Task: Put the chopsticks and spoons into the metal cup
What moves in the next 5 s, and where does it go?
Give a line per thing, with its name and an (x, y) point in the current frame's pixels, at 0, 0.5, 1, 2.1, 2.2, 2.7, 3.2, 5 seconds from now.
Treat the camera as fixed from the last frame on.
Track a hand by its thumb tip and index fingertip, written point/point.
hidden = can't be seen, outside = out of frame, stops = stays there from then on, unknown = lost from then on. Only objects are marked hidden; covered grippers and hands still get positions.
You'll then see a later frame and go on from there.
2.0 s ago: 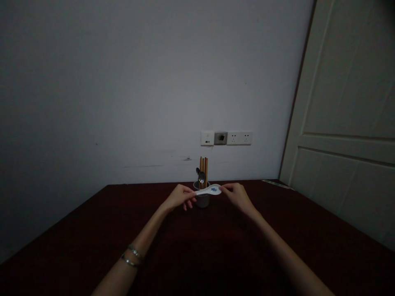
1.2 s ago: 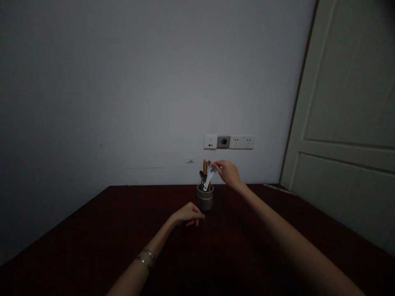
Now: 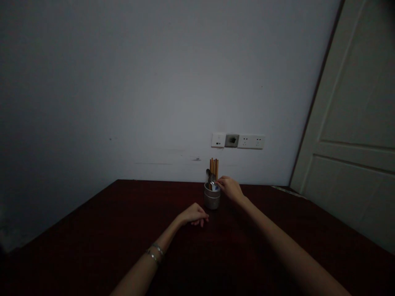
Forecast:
left hand: (209, 216)/(208, 223) (209, 216)/(209, 223) (209, 216)/(208, 223) (174, 205)/(177, 204) (170, 206)/(172, 204) (172, 212)/(173, 206) (172, 212)/(172, 206) (220, 198)/(207, 183)
right hand: (217, 182)/(217, 185) (217, 184)/(217, 184) (218, 184)/(217, 183) (238, 220)/(239, 213) (239, 220)/(239, 213) (240, 221)/(239, 214) stops

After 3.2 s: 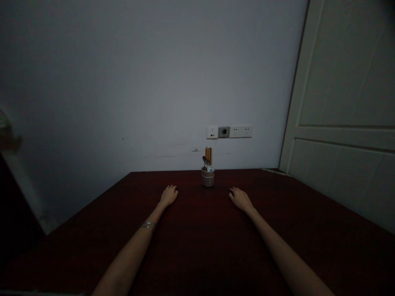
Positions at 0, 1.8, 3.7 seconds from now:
left hand: (176, 191)/(177, 187) (213, 177)/(203, 168) unknown

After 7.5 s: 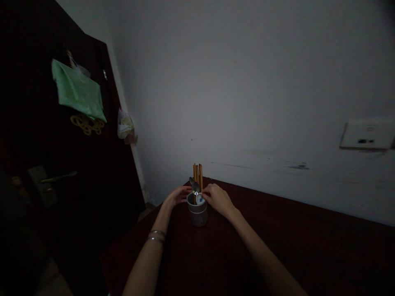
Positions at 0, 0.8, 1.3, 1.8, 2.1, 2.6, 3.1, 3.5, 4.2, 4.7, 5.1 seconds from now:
white ceramic spoon: (201, 200) (201, 195) (225, 178) (232, 197) (232, 202) stops
long metal spoon: (196, 192) (196, 192) (196, 192) (196, 192) (196, 192) (196, 192) (196, 192) (196, 192) (195, 187) (188, 167) (190, 167)
left hand: (189, 189)/(191, 189) (191, 201)/(198, 197) (192, 199)/(197, 196) (191, 196)/(194, 190) (191, 193)/(195, 188) (192, 187)/(193, 179) (186, 180)/(185, 179) (192, 186)/(191, 187) (189, 178)/(190, 179) (175, 158)/(175, 158) (177, 156)/(177, 158)
right hand: (202, 195)/(201, 195) (205, 185)/(204, 186) (235, 171)/(234, 171) (243, 194)/(243, 195) (242, 198)/(242, 200) (240, 199)/(241, 203) (228, 183)/(229, 183) (202, 201)/(203, 186) (200, 207)/(199, 193) (210, 180)/(206, 180) (204, 191)/(203, 191)

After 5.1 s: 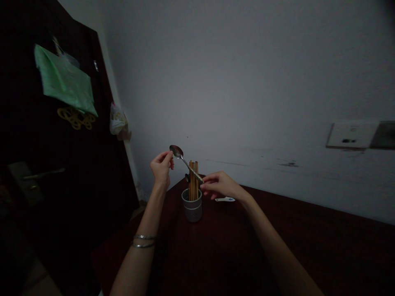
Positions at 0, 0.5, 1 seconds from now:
long metal spoon: (186, 164) (191, 161) (231, 179)
left hand: (172, 152)/(172, 154) (177, 154)/(176, 155) (179, 164)/(179, 167)
right hand: (199, 187)/(198, 187) (209, 176)/(206, 181) (237, 183)/(236, 184)

